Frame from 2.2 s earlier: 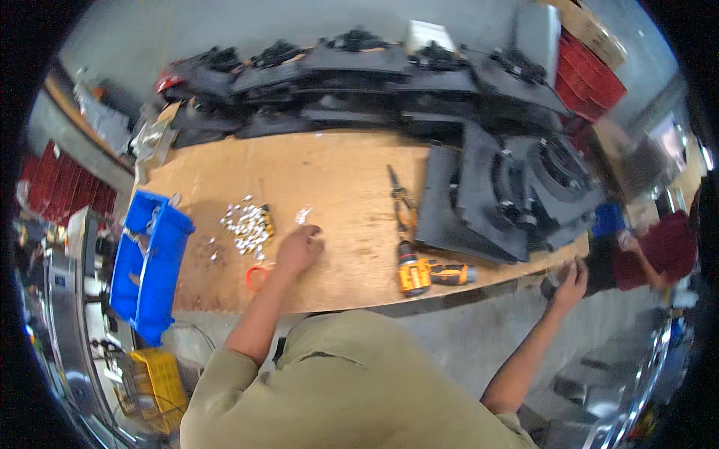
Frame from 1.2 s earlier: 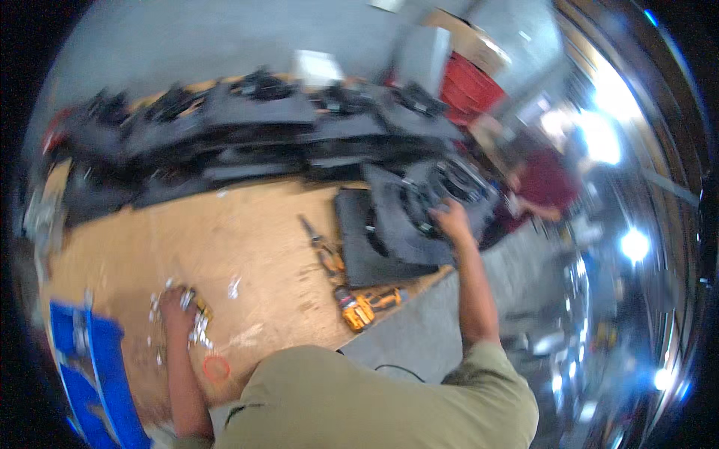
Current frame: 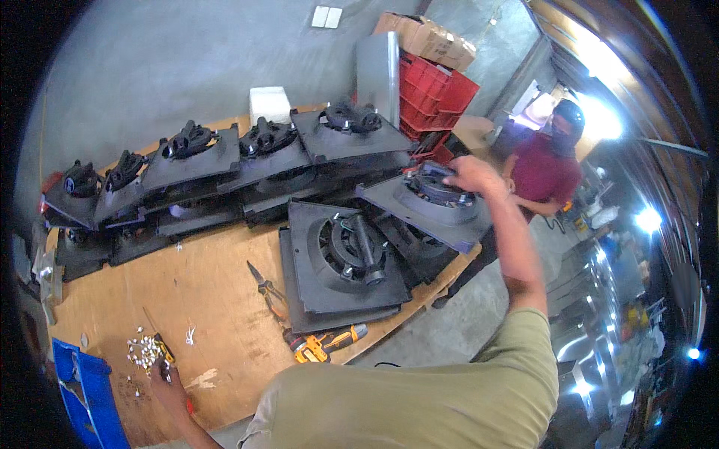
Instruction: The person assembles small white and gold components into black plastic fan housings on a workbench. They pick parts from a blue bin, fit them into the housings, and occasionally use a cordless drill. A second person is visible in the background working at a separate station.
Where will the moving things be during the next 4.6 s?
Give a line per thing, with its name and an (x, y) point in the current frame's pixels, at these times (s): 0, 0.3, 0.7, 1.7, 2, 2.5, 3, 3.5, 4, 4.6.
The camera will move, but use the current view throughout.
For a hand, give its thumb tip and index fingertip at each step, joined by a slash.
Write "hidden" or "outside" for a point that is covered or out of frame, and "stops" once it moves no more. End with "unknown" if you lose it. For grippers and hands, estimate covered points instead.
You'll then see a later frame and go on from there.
black square housing with ring: (433, 198) (445, 246) (333, 320) (205, 307) stops
white and gold fitting: hidden hidden hidden (153, 346) (186, 353) (201, 359) (191, 384) (171, 382) (191, 371) (217, 373)
left hand: (172, 366)/(160, 357) (162, 362)/(152, 357) (155, 353)/(148, 344) (154, 349)/(153, 346) (181, 354)/(179, 345) (157, 388)/(151, 379) (158, 396)/(155, 390) (166, 384)/(171, 381) (82, 361)/(80, 356) (88, 363)/(85, 363)
right hand: (447, 183)/(450, 171) (474, 217)/(468, 184) (379, 293)/(367, 254) (210, 310)/(216, 289) (189, 353)/(190, 342) (199, 355)/(201, 356) (191, 390)/(188, 381) (174, 388)/(167, 378) (193, 377)/(190, 368) (217, 378)/(217, 371)

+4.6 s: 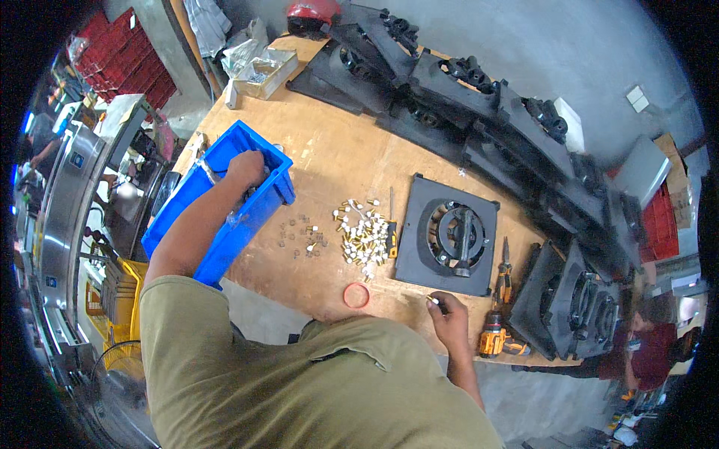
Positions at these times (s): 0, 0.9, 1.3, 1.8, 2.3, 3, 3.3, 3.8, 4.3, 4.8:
white and gold fitting: (433, 300) (437, 299) (430, 303) (436, 299) (443, 282) (446, 266) stops
round silver metal disc: hidden hidden hidden (412, 256) (449, 264) (450, 255) (450, 250) (454, 256) stops
left hand: (262, 173)/(254, 168) (268, 163)/(261, 163) (264, 161)/(256, 160) (399, 255)/(403, 243) (450, 274)/(458, 267) (437, 259)/(460, 261) (435, 253)/(454, 255) (439, 261)/(459, 261) stops
right hand: (430, 304)/(433, 297) (432, 304)/(437, 297) (427, 308)/(431, 299) (433, 303)/(436, 297) (439, 283)/(444, 280) (442, 266)/(449, 264) (444, 266)/(446, 264) (450, 264)/(450, 262) (443, 272)/(444, 268) (445, 271)/(445, 269)

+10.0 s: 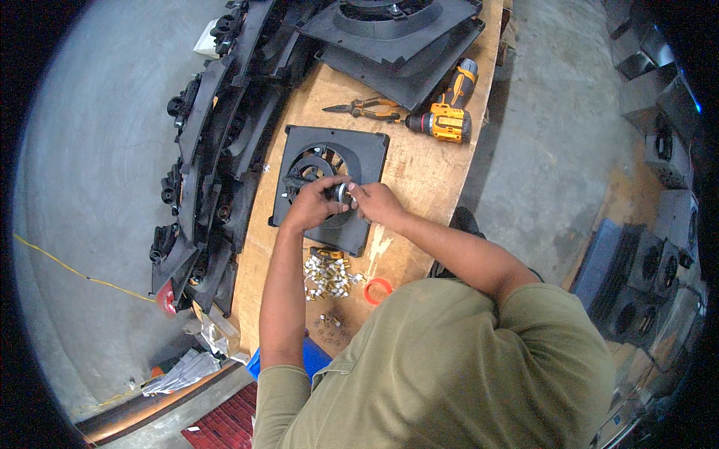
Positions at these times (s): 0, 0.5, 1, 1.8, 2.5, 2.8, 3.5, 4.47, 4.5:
right hand: (350, 189)/(356, 205) (353, 189)/(356, 198) (359, 197)/(363, 188) (358, 203)/(360, 192) (357, 195)/(364, 189) (359, 181)/(362, 194) (357, 192)/(368, 189) (353, 200)/(358, 202) (353, 200)/(358, 203)

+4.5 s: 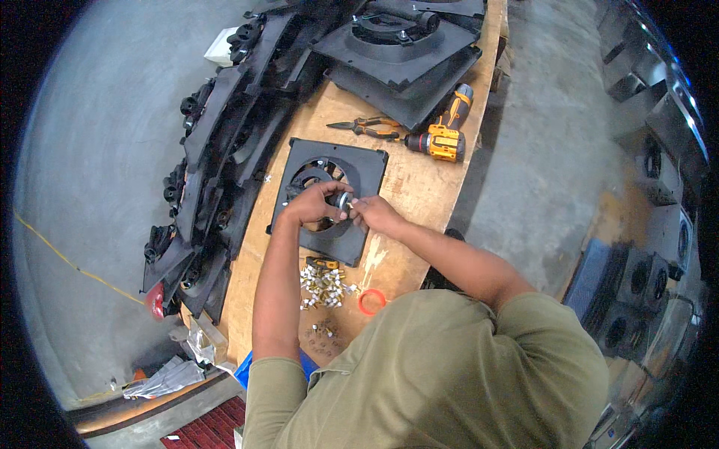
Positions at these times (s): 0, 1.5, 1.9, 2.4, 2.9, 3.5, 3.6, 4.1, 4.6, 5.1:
right hand: (351, 209)/(355, 213) (351, 199)/(352, 214) (352, 194)/(357, 203) (358, 207)/(359, 201) (357, 207)/(355, 206) (356, 202)/(357, 203) (355, 203)/(357, 205) (363, 242)/(367, 236) (348, 205)/(353, 207) (365, 210)/(366, 200)

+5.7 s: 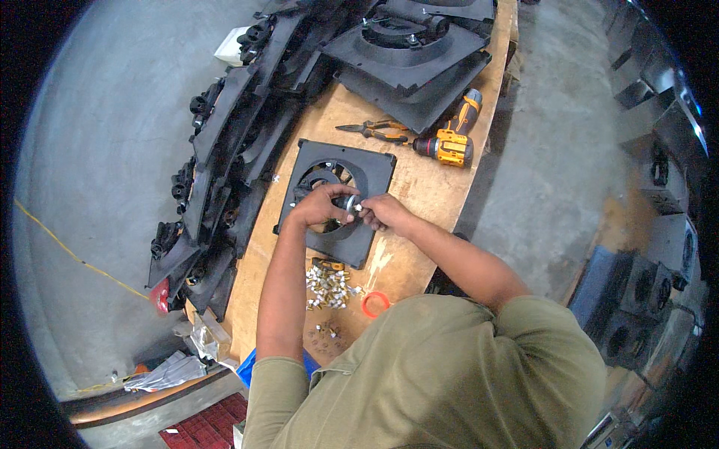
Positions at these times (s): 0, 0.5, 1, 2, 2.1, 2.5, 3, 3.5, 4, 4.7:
black square housing with ring: (336, 199) (336, 199) (336, 199) (336, 199) (336, 199) (336, 199) (336, 199) (336, 199) (336, 199) (316, 207)
white and gold fitting: (357, 208) (357, 208) (357, 207) (357, 205) (357, 207) (358, 207) (358, 207) (357, 207) (359, 206) (368, 185)
round silver metal disc: (351, 204) (351, 204) (350, 204) (350, 203) (351, 204) (351, 203) (350, 203) (351, 204) (352, 203) (362, 186)
left hand: (350, 224)/(357, 194) (350, 224)/(358, 195) (351, 223)/(357, 194) (351, 224)/(359, 194) (352, 224)/(358, 194) (350, 224)/(358, 194) (352, 224)/(357, 194) (351, 224)/(357, 195) (353, 221)/(354, 191) (315, 337)/(302, 325)
right hand: (363, 202)/(364, 212) (359, 206)/(361, 218) (359, 208)/(364, 208) (357, 206)/(361, 207) (358, 201)/(360, 213) (357, 215)/(362, 204) (362, 201)/(366, 203) (358, 205)/(361, 217) (360, 201)/(364, 211) (327, 190)/(319, 171)

